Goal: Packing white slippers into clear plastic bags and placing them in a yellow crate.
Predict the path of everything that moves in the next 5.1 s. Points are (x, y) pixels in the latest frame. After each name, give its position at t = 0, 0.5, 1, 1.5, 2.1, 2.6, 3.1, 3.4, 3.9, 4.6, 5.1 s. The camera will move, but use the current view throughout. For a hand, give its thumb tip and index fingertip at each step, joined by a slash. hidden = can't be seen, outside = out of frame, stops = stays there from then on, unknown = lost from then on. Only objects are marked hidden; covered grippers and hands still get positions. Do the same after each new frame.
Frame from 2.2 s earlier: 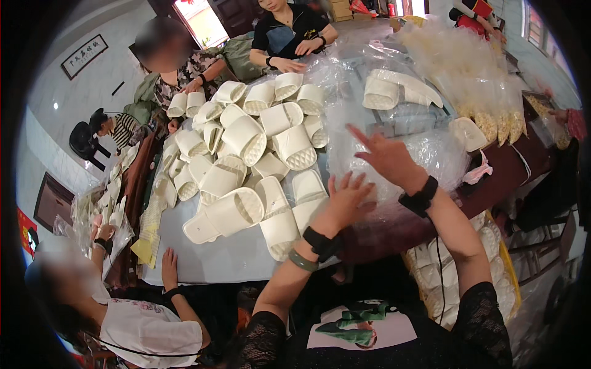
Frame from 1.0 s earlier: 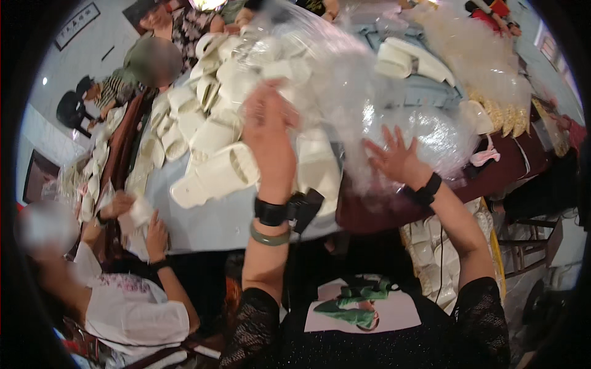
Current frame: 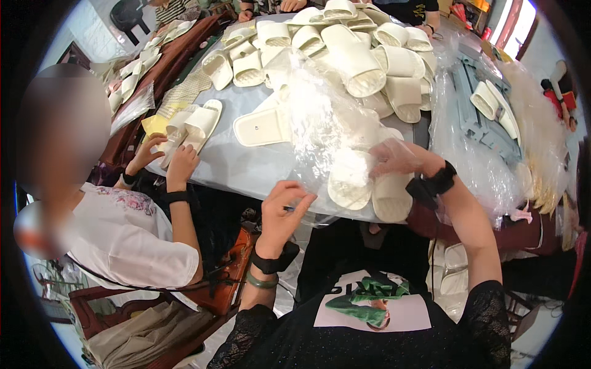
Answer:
pair of white slippers: (371, 177) (471, 167) (551, 205) (518, 152) (464, 145) (480, 124) (438, 137) (440, 134) (433, 132) (414, 141) (423, 133)
clear plastic bag: (325, 125) (291, 84) (455, 97) (450, 102) (445, 97) (438, 117) (421, 150) (397, 143) (399, 139) (400, 142) (410, 147)
left hand: (309, 202)/(305, 186) (324, 133)/(320, 108) (455, 172)/(466, 151) (465, 183)/(477, 159) (483, 223)/(498, 212) (462, 252)/(476, 240) (399, 204)/(401, 195) (362, 171)/(339, 136) (356, 164)/(370, 130) (389, 183)/(366, 146) (369, 227)/(392, 189)
right hand: (373, 173)/(373, 162) (476, 193)/(472, 174) (489, 191)/(488, 190) (489, 161)/(489, 147) (448, 152)/(450, 128) (431, 133)/(440, 115) (400, 135)/(388, 134) (401, 150)/(401, 134) (401, 151)/(406, 135) (393, 143)/(397, 148) (403, 136)/(410, 128)

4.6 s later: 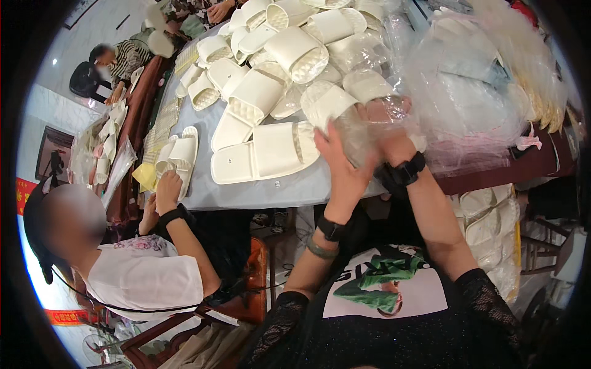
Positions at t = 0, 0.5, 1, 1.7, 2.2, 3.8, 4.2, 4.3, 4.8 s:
pair of white slippers: (356, 106) (365, 94) (357, 109) (365, 126) (363, 132) (544, 247) (499, 265) (498, 255) (496, 244)
clear plastic bag: (365, 106) (377, 108) (373, 137) (379, 147) (372, 145) (545, 249) (498, 267) (497, 258) (494, 246)
left hand: (365, 154)/(327, 124) (359, 204)/(369, 159) (362, 219)/(352, 177) (362, 198)/(375, 175) (384, 210)/(395, 193) (405, 254)/(424, 228) (398, 246)/(415, 221) (395, 243)/(412, 219) (402, 251)/(417, 227)
right hand: (360, 109)/(368, 112) (368, 98)/(373, 88) (383, 144)/(386, 117) (422, 191)/(423, 175) (428, 202)/(430, 182) (555, 278)/(559, 266) (479, 272)/(475, 274) (485, 261)/(476, 272) (478, 241)/(499, 233)

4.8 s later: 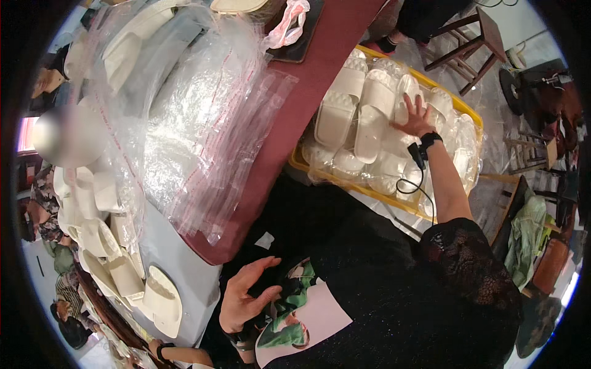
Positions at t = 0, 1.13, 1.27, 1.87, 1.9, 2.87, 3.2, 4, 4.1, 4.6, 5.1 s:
white slipper: (163, 301) (163, 301) (163, 301) (167, 282) (167, 281) (156, 278) (152, 286) (116, 308) stops
white slipper: (125, 277) (125, 277) (132, 281) (147, 286) (146, 286) (154, 306) (149, 312) (127, 334) stops
clear plastic bag: hidden hidden hidden hidden hidden hidden hidden (172, 147) (172, 144) (144, 188) (131, 201)
left hand: (278, 292)/(270, 261) (158, 304)/(144, 305) (145, 290)/(136, 288) (143, 273)/(158, 278) (144, 274)/(158, 279) (173, 284)/(170, 271) (183, 281)/(177, 266) (185, 204)/(162, 184) (175, 200)/(154, 183) (147, 225)/(144, 217) (170, 253)/(136, 248)
right hand: (388, 129)/(399, 98) (339, 178)/(315, 154) (315, 207)/(287, 187) (204, 286)/(173, 279) (199, 285)/(170, 278) (128, 208)/(96, 189) (75, 136)/(58, 103) (227, 196)/(206, 193) (220, 199)/(202, 194) (200, 162)/(184, 135) (216, 190)/(195, 180)

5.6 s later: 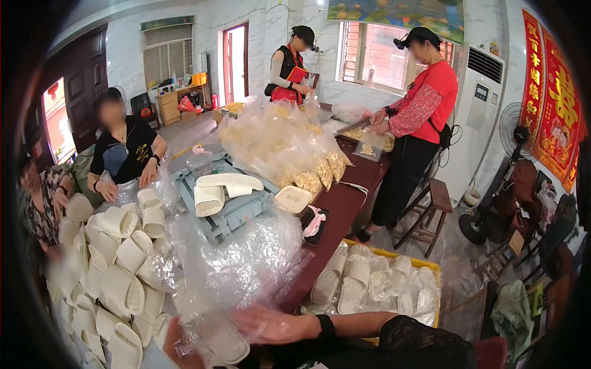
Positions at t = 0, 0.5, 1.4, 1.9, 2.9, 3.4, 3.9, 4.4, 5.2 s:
white slipper: (212, 325) (201, 319) (196, 316) (202, 324) (182, 363) (177, 311) (194, 310) (203, 328) (194, 304)
white slipper: (171, 337) (185, 352) (209, 363) (196, 361) outside (223, 355) (231, 355) (237, 368) (206, 353)
clear plastic bag: (199, 291) (125, 326) (124, 336) (142, 304) (106, 330) (110, 333) (132, 326) (141, 345) (168, 320)
left hand: (187, 336)/(168, 319) (184, 340)/(161, 330) outside (174, 354)/(161, 345) (126, 341)/(109, 331) (142, 358)/(118, 329) (167, 363)/(147, 330) outside/(174, 349) (248, 368)/(246, 342)
right hand: (257, 343)/(240, 330) (216, 348)/(214, 316) (224, 347)/(204, 331) (200, 345)/(190, 337) outside/(220, 368) (229, 341)/(210, 332) (238, 336)/(215, 324) (245, 349)/(219, 343) (238, 325)/(224, 315)

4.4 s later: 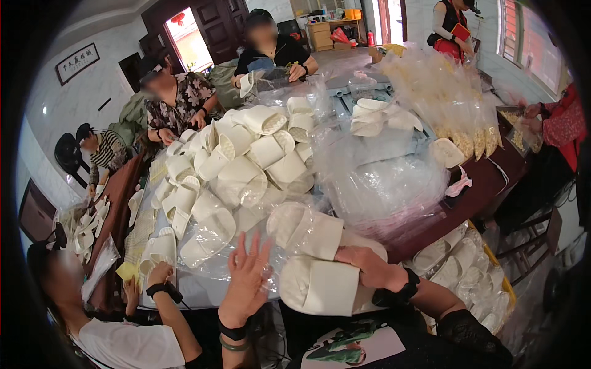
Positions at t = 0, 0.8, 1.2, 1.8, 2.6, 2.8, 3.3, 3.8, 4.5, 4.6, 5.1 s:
white slipper: (319, 235) (318, 211) (342, 197) (342, 203) (320, 220) (315, 212) (311, 220) (312, 219) (312, 219) (308, 215) (339, 227)
white slipper: (323, 287) (300, 261) (318, 249) (317, 250) (300, 263) (293, 252) (284, 256) (296, 248) (296, 248) (287, 253) (300, 231)
clear plastic bag: (254, 226) (299, 211) (305, 210) (317, 228) (290, 251) (288, 244) (291, 241) (346, 220) (303, 231) (301, 229) (331, 233)
left hand: (270, 276)/(275, 244) (330, 292)/(348, 266) (300, 279)/(301, 265) (312, 266)/(311, 257) (313, 301)/(310, 290) (315, 303)/(315, 290) (305, 291)/(300, 289) (315, 281)/(308, 278) (310, 278)/(297, 253) (315, 279)/(308, 254) (351, 329)/(366, 308)
right hand: (341, 272)/(322, 256) (346, 248)/(340, 232) (334, 247)/(333, 224) (330, 237)/(331, 216) (312, 240)/(311, 227) (300, 232)/(306, 223) (322, 282)/(315, 269) (453, 250)/(422, 197) (348, 279)/(340, 264) (319, 265)/(312, 249) (308, 259)/(303, 243)

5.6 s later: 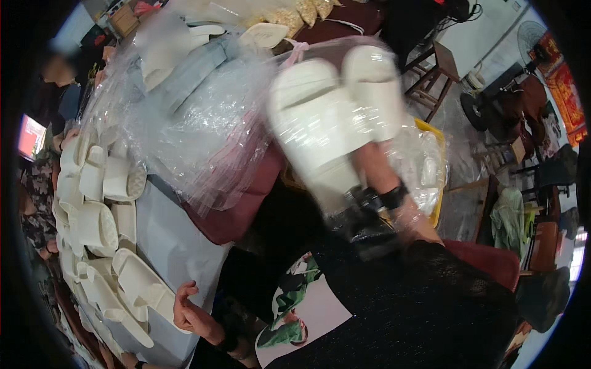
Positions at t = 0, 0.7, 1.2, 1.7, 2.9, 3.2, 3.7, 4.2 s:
white slipper: (374, 97) (406, 144) hidden hidden hidden hidden hidden hidden
white slipper: (319, 129) (379, 139) hidden hidden hidden hidden hidden hidden
clear plastic bag: (342, 129) (392, 142) hidden hidden hidden hidden hidden hidden
white slipper: hidden hidden hidden (129, 327) (147, 279) (138, 269) (153, 290) (153, 290)
left hand: (183, 306)/(191, 291) (179, 292)/(173, 285) (195, 275)/(186, 271) (149, 307)/(120, 309) (172, 251)/(148, 251) (181, 244)/(149, 241) (172, 194)/(127, 182) (199, 174)/(191, 160)
right hand: (342, 155)/(339, 143) (383, 146)/(390, 144) (365, 169)/(359, 163) (239, 198)/(231, 197) (195, 207)/(186, 197) (122, 94)/(99, 71) (220, 174)/(222, 168) (222, 141)/(220, 137)

